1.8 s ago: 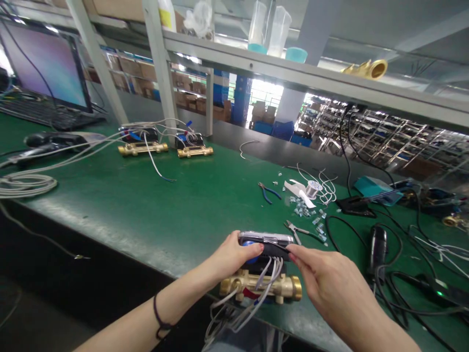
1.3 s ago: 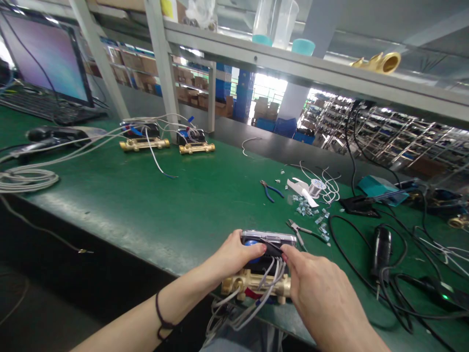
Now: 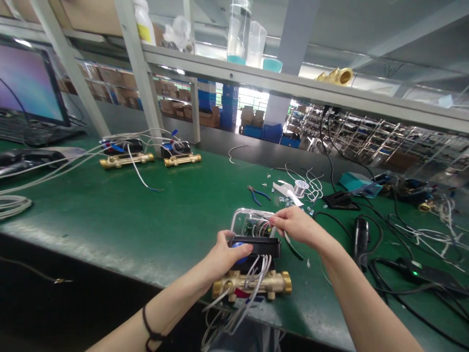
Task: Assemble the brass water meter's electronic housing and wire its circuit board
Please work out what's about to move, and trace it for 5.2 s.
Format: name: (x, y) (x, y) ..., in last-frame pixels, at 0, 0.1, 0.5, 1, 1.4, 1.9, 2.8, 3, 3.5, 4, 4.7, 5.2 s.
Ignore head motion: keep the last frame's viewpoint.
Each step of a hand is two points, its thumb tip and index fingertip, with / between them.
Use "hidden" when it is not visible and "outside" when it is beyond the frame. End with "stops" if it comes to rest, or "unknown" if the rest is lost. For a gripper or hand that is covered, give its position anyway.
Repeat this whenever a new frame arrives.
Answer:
brass water meter with black housing: (253, 270) (253, 269) (253, 268) (251, 254) (212, 262) (227, 258) (231, 258) (231, 257) (227, 264) stops
clear lid with green circuit board: (253, 223) (253, 225) (254, 224) (259, 226) (253, 257) (273, 274) (282, 294) (282, 294) (282, 299) (282, 291) (282, 296) (284, 296)
black tweezers: (291, 231) (293, 229) (338, 269) (339, 278) (341, 286) stops
left hand: (251, 244)/(235, 236) (252, 244)/(237, 237) (255, 244)/(243, 240) (246, 264)/(237, 227) (234, 272)/(235, 246) (239, 287)/(257, 269) (239, 292)/(247, 270) (249, 305)/(255, 281) outside/(287, 333) (277, 344)/(278, 336) (254, 312)/(265, 286) (242, 298)/(254, 293)
right hand: (273, 214)/(276, 228) (292, 221)/(290, 235) (345, 277)/(344, 285) (326, 250)/(318, 238) (246, 282)/(254, 231) (270, 292)/(265, 253) (294, 313)/(286, 314) (299, 304)/(290, 313) (293, 289)/(287, 283) (296, 272)/(293, 257) (296, 283)/(297, 264) (298, 282)/(299, 263)

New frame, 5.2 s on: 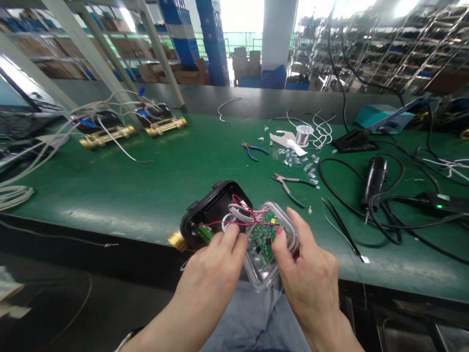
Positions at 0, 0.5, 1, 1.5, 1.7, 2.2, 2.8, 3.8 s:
clear lid with green circuit board: (269, 244) (272, 247) (273, 246) (273, 246) (273, 245) (270, 246) (263, 246) (256, 247)
green-handled cutting pliers: (289, 186) (289, 186) (285, 183) (300, 159) (318, 183) (286, 264) hidden hidden
left hand: (226, 250)/(243, 243) (279, 293)/(254, 258) (268, 285)/(253, 258) (251, 270)/(254, 259) (250, 269)/(255, 259) (245, 272)/(254, 260) stops
right hand: (284, 231)/(289, 212) (292, 230)/(292, 218) (292, 198)/(300, 197) (328, 168)/(319, 180) (359, 188)/(340, 197) (333, 275)/(293, 246) (278, 258)/(264, 243) (262, 265)/(273, 259)

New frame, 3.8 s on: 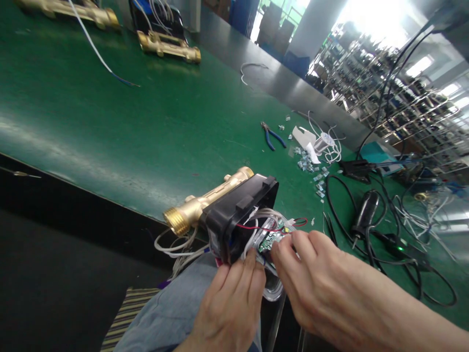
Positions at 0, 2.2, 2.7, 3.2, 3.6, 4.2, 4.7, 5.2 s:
black tweezers: (330, 229) (387, 273) (376, 288) (348, 285) (324, 284) (326, 286) (328, 290) (327, 286)
left hand: (254, 280)/(262, 267) (241, 284)/(256, 265) (237, 286)/(258, 267) (237, 286)/(257, 267) (251, 285)/(258, 266) (253, 285)/(258, 265) stops
right hand: (288, 281)/(296, 276) (386, 269)/(381, 263) (357, 285)/(346, 268) unknown

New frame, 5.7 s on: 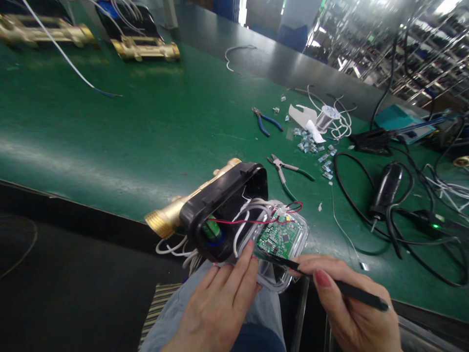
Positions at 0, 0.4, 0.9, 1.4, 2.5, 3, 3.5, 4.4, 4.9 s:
black tweezers: (325, 280) (325, 285) (321, 309) (330, 294) (326, 287) (325, 291) (320, 311) (321, 274) (334, 288)
right hand: (315, 273)/(301, 276) (316, 279)/(300, 277) (306, 296)/(289, 286) (317, 284)/(300, 282) (317, 280)/(301, 277) (312, 284)/(297, 279) (304, 294)/(289, 282) (311, 263)/(294, 263) (301, 269)/(292, 268)

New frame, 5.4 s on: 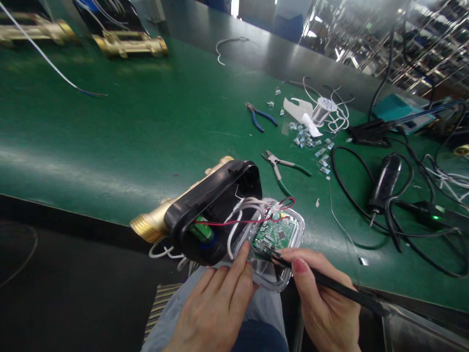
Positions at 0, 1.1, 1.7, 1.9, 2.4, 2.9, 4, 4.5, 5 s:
black tweezers: (322, 280) (322, 287) (315, 302) (312, 298) (330, 289) (325, 276) (329, 271) (321, 273) (323, 275)
right hand: (295, 264)/(283, 260) (291, 268)/(276, 272) (283, 273)/(270, 278) (281, 270)/(269, 276) (299, 269)/(288, 277) (293, 262)/(282, 263) (296, 257)/(283, 258) (288, 259)/(275, 258) (292, 263)/(280, 259)

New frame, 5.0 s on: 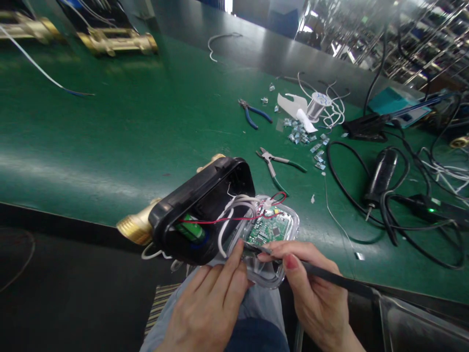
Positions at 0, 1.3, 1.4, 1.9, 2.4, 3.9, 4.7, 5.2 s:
clear lid with green circuit board: (267, 240) (267, 238) (267, 239) (267, 240) (268, 239) (232, 209) (247, 226) (267, 254)
black tweezers: (314, 271) (304, 285) (301, 283) (372, 292) (419, 289) hidden (401, 273) hidden
left hand: (243, 277)/(247, 268) (244, 279)/(247, 268) (245, 280)/(247, 269) (243, 278)/(247, 271) (245, 277)/(244, 265) (177, 232)/(190, 242) (213, 280)/(213, 263) (233, 300)/(238, 284)
right hand: (284, 260)/(271, 256) (275, 264)/(263, 270) (273, 263)/(261, 270) (333, 266)/(316, 268) (367, 258)/(352, 246) unknown

